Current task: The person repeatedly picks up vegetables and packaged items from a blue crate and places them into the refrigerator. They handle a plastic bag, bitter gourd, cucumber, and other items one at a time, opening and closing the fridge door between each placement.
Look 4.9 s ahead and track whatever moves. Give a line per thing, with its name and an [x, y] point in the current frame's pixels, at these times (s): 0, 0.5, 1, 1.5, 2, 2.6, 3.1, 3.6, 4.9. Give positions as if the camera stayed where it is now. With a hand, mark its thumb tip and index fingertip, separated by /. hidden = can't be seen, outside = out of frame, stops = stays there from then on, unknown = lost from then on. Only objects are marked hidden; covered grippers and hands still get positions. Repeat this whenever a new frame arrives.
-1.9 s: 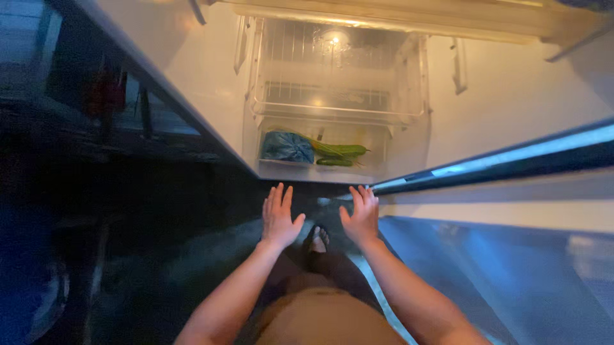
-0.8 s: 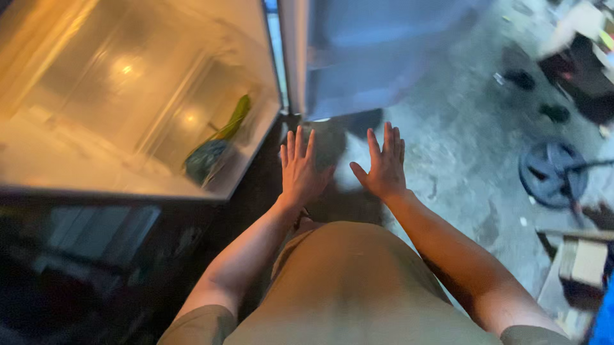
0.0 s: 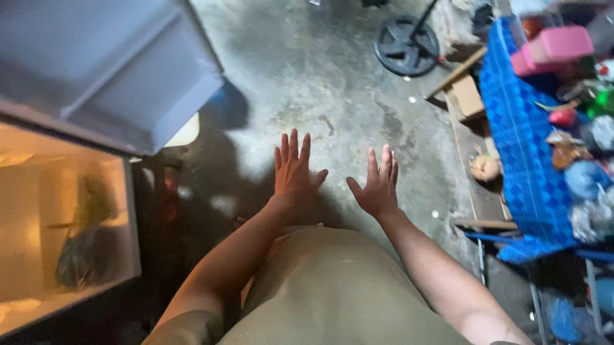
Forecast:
thin light green bean pod: [546, 106] [546, 106] [546, 106] [546, 106] [546, 106] [546, 106] [546, 106] [537, 99] [417, 63]
left hand: [324, 174]/[306, 134] [395, 175]/[395, 134] [426, 156]/[441, 117] [465, 138]/[488, 104] [500, 128]/[519, 96] [495, 129]/[507, 105] [485, 132]/[496, 110] [516, 106]/[520, 87] [414, 84]/[407, 79]
right hand: [349, 180]/[373, 149] [412, 193]/[448, 176] [438, 180]/[477, 171] [470, 163]/[510, 159] [510, 142]/[542, 133] [510, 128]/[509, 129] [508, 129]/[509, 127] [514, 117]/[516, 116] [417, 95]/[409, 92]

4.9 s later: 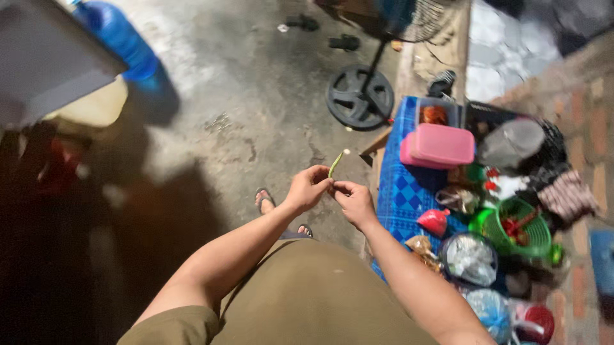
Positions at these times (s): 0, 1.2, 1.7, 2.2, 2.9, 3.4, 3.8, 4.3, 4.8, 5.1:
thin light green bean pod: [335, 165] [132, 210] [66, 194] [29, 181] outside [2, 142] [5, 167] [5, 167] [5, 167] hidden
left hand: [330, 180]/[329, 172] [107, 235]/[103, 228] [16, 218]/[13, 214] outside outside outside outside outside outside [2, 211]/outside
right hand: [333, 191]/[329, 185] [115, 205]/[117, 205] [42, 184]/[44, 180] outside outside outside outside outside outside [24, 197]/[16, 169]

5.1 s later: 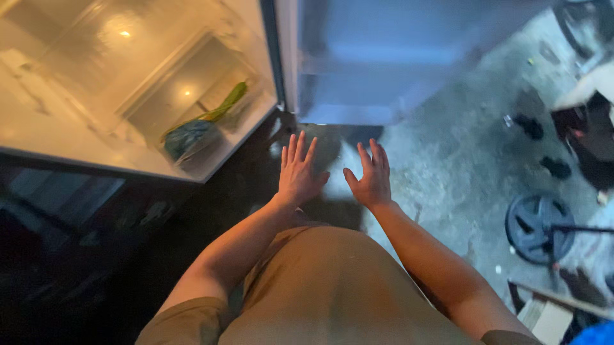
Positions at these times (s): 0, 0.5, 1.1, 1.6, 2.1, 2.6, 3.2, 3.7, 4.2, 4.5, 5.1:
small orange-brown spice packet: hidden outside outside outside outside outside outside outside outside outside [437, 290]
left hand: [327, 176]/[314, 137] [402, 191]/[405, 149] [456, 234]/[487, 204] [487, 294]/[533, 284] outside outside outside outside outside outside [427, 314]/[423, 283]
right hand: [346, 171]/[360, 145] [415, 201]/[444, 184] [460, 247]/[500, 251] [477, 317]/[513, 344] outside outside outside outside outside outside [455, 300]/[454, 290]

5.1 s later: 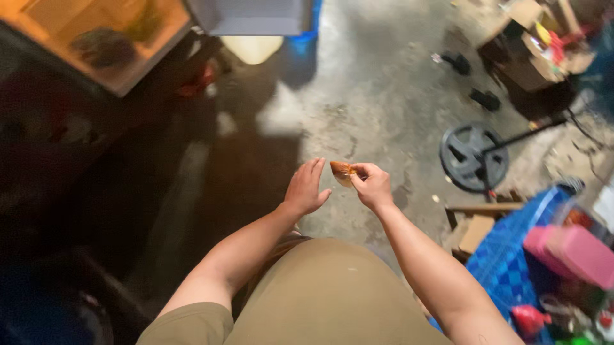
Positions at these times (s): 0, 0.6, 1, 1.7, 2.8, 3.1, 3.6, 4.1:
small orange-brown spice packet: [342, 172] [245, 161] [203, 128] [152, 32] [149, 60] [159, 70] stops
left hand: [328, 191]/[322, 159] [241, 168]/[232, 158] [191, 128]/[183, 122] [132, 61]/[105, 48] [122, 50]/[92, 30] [127, 53]/[97, 38] [142, 72]/[102, 48] [146, 77]/[105, 42]
right hand: [353, 173]/[354, 166] [241, 156]/[234, 150] [192, 115]/[188, 109] [134, 12]/[136, 7] [125, 31]/[122, 28] [126, 14]/[123, 3] [164, 52]/[157, 18] [169, 73]/[171, 34]

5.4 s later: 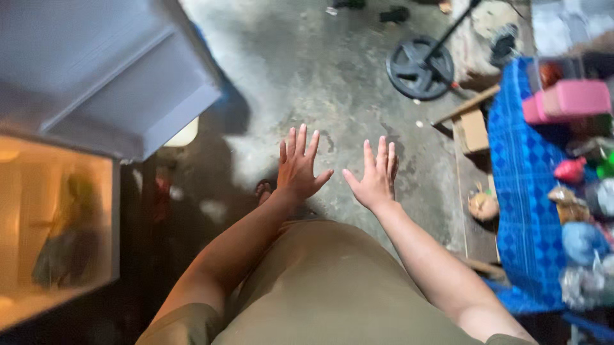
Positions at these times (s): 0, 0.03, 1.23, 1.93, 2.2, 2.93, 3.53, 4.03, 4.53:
small clear packet of tan seeds: [561, 196] [561, 196] [561, 196] [561, 196] [561, 196] outside [594, 238] [425, 262] [331, 294]
left hand: [331, 173]/[316, 132] [335, 173]/[322, 132] [460, 228]/[489, 194] [526, 246]/[552, 220] [537, 241]/[561, 221] [520, 236]/[522, 208] [487, 236]/[475, 205] [411, 252]/[398, 230] [337, 289]/[327, 275]
right hand: [344, 174]/[368, 142] [349, 174]/[373, 143] [471, 252]/[509, 261] [534, 260]/[534, 268] [531, 254]/[531, 261] [533, 244]/[533, 247] [519, 219]/[521, 215] [413, 231]/[410, 225] [334, 267]/[329, 262]

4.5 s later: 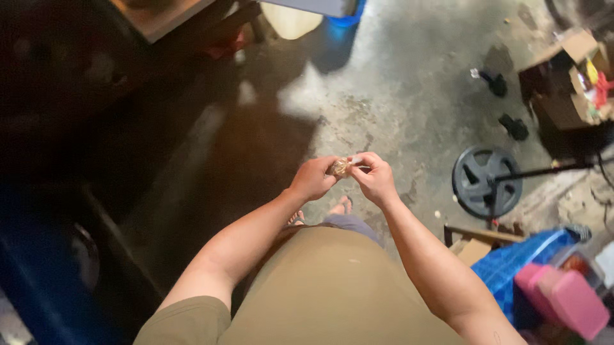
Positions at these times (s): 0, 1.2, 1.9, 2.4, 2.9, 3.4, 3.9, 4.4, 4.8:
small clear packet of tan seeds: [341, 168] [259, 30] outside outside outside [211, 10] [211, 10] [211, 10] hidden
left hand: [340, 177]/[344, 162] [254, 57]/[226, 31] [220, 10]/outside outside outside outside [226, 0]/outside [268, 30]/outside [318, 65]/[320, 19]
right hand: [350, 167]/[351, 162] [267, 22]/[269, 22] outside outside outside outside outside [284, 36]/[312, 6] [322, 71]/[360, 56]

